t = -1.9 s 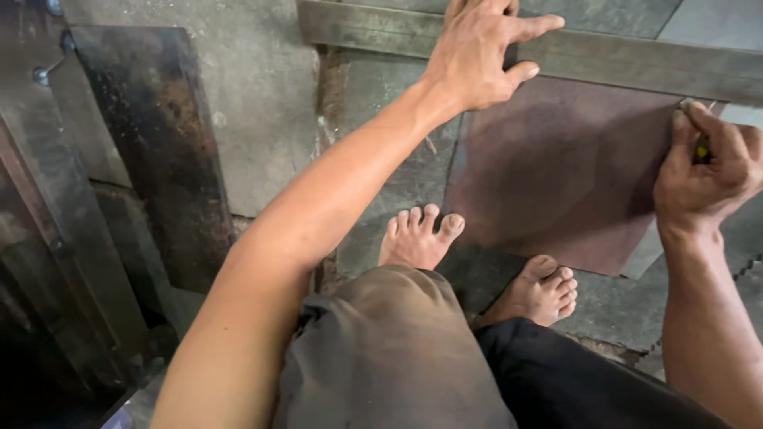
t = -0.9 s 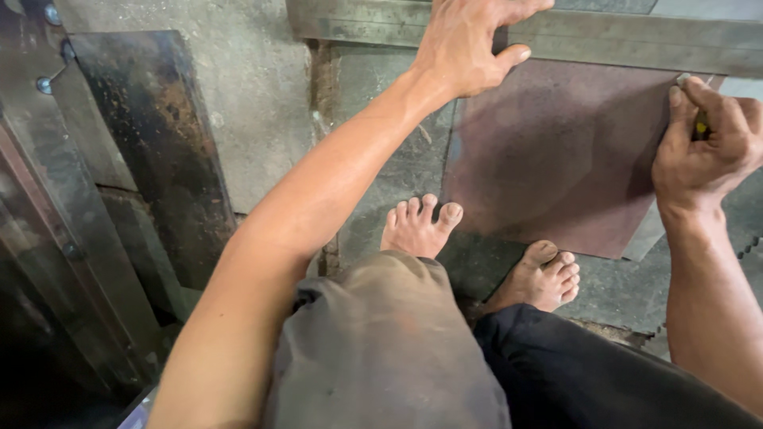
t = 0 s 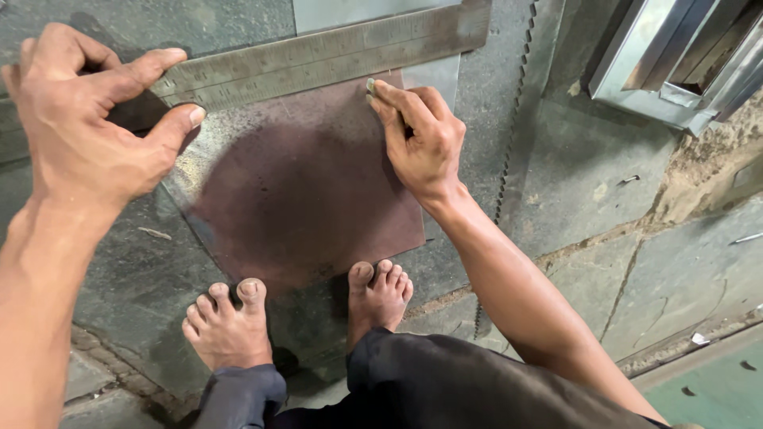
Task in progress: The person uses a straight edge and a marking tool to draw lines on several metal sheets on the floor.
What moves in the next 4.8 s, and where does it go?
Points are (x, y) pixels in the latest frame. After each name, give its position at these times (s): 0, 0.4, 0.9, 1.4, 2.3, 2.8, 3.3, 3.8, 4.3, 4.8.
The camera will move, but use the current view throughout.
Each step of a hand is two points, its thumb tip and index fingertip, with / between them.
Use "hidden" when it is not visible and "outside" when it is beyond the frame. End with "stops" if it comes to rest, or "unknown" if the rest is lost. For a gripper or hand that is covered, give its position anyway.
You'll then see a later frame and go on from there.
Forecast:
steel L-shaped square ruler: (215, 81) (219, 82) (211, 80) (60, 123) (42, 133) (16, 129) (40, 124) (48, 126) stops
small white marking chalk: (371, 86) (366, 85) (365, 79) (238, 34) (252, 48) (267, 126) (274, 106) (268, 109) (255, 112) (242, 115)
left hand: (175, 135)/(164, 82) (175, 138)/(163, 84) (189, 130)/(174, 77) (77, 152)/(31, 103) (61, 151)/(26, 106) (48, 168)/outside (45, 176)/outside (45, 175)/(3, 132) (48, 173)/(3, 124) (50, 176)/(3, 124)
right hand: (372, 91)/(375, 70) (370, 97)/(373, 77) (369, 84)/(371, 70) (224, 110)/(242, 12) (233, 97)/(253, 17) (278, 138)/(275, 112) (282, 118)/(279, 100) (277, 116)/(272, 99) (287, 194)/(291, 187) (250, 122)/(241, 105)

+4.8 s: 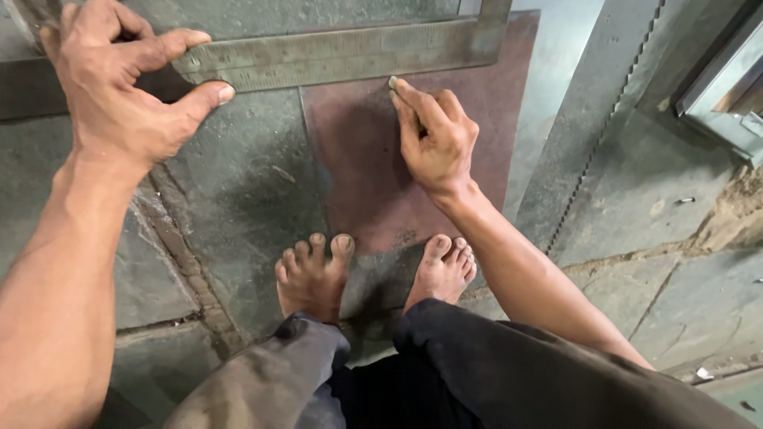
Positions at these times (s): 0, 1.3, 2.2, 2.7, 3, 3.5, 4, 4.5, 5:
steel L-shaped square ruler: (221, 66) (209, 67) (262, 60) (371, 112) (376, 115) (390, 121) (392, 121) (390, 122) (365, 131)
reddish-brown metal sheet: (411, 133) (411, 133) (410, 127) (427, 90) stops
small white marking chalk: (393, 82) (376, 82) (387, 176) (392, 221) (435, 205) (516, 142) (508, 142) (499, 141) (400, 126)
left hand: (205, 112)/(191, 58) (220, 101)/(202, 51) (253, 91)/(225, 42) (367, 142)/(359, 108) (360, 145)/(357, 109) (366, 148)/(372, 109) (375, 145)/(384, 102) (377, 149)/(384, 103) (358, 152)/(347, 118)
right hand: (396, 90)/(398, 73) (382, 91)/(383, 75) (383, 234)/(379, 154) (389, 242)/(395, 191) (439, 218)/(442, 188) (515, 148)/(524, 132) (503, 167)/(501, 161) (496, 140)/(504, 127) (407, 187)/(428, 136)

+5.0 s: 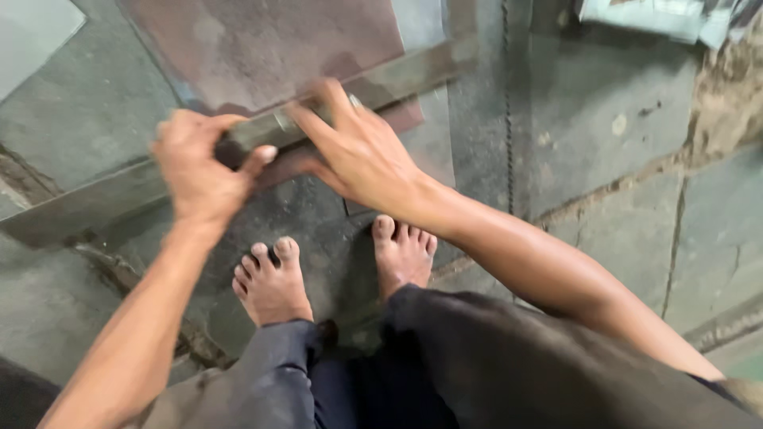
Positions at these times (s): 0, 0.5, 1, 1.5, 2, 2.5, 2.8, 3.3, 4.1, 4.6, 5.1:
steel L-shaped square ruler: (256, 133) (161, 175) (167, 171) (195, 159) (168, 172) (176, 170) (165, 174) (177, 170) (162, 174) (128, 137) (357, 45)
reddish-brown metal sheet: (280, 60) (280, 60) (280, 60) (280, 60) (280, 60) (280, 60) (280, 60) (280, 60) (280, 60) (300, 57) (297, 38)
small white marking chalk: (283, 119) (300, 98) (304, 96) (298, 173) (319, 138) (330, 132) (310, 159) (306, 139) (294, 144) (399, 78) (518, 140)
left hand: (266, 155)/(240, 128) (166, 204)/(140, 173) (182, 197)/(154, 160) (230, 168)/(233, 122) (236, 162)/(235, 117) (236, 165)/(237, 120) (235, 165)/(236, 118) (234, 164)/(238, 117) (232, 163)/(234, 115) (195, 131)/(168, 93) unknown
right hand: (316, 174)/(313, 119) (298, 139)/(308, 88) (301, 137)/(312, 88) (311, 184)/(296, 143) (327, 148)/(325, 133) (335, 139)/(337, 130) (327, 173)/(320, 162) (311, 148)/(314, 142) (298, 160)/(299, 150) (361, 126)/(407, 93) (427, 201)/(451, 134)

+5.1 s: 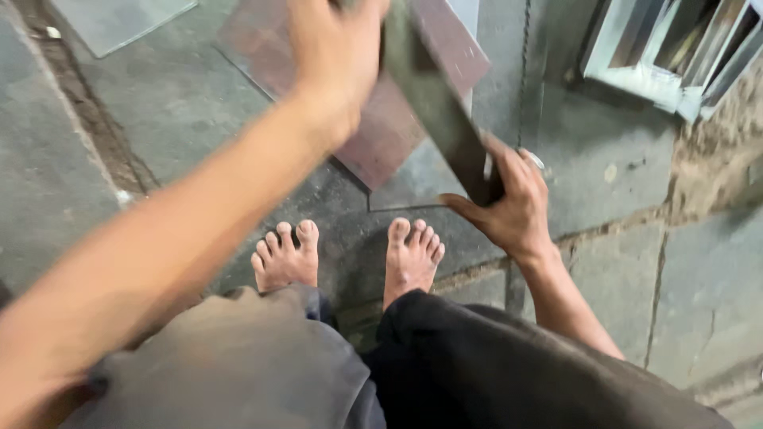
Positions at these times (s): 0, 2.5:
steel L-shaped square ruler: (411, 66) (309, 83)
right hand: (447, 205)/(477, 148) (469, 259)/(490, 237)

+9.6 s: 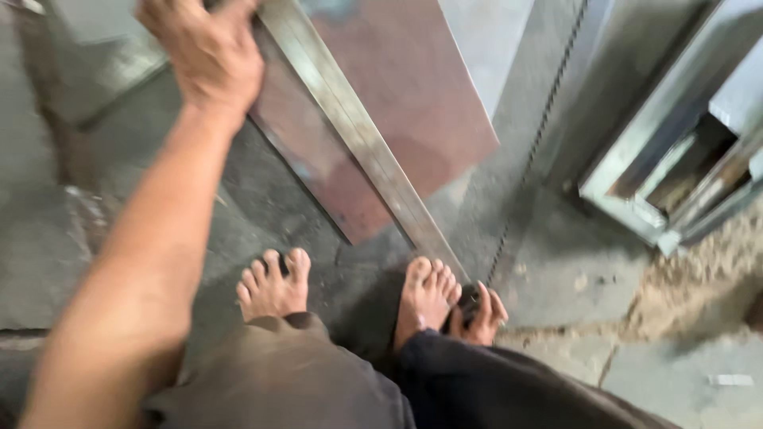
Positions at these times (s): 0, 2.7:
steel L-shaped square ruler: (340, 107) (356, 129)
left hand: (244, 9)/outside (284, 165)/(298, 153)
right hand: (456, 306)/(481, 285) (448, 329)/(473, 314)

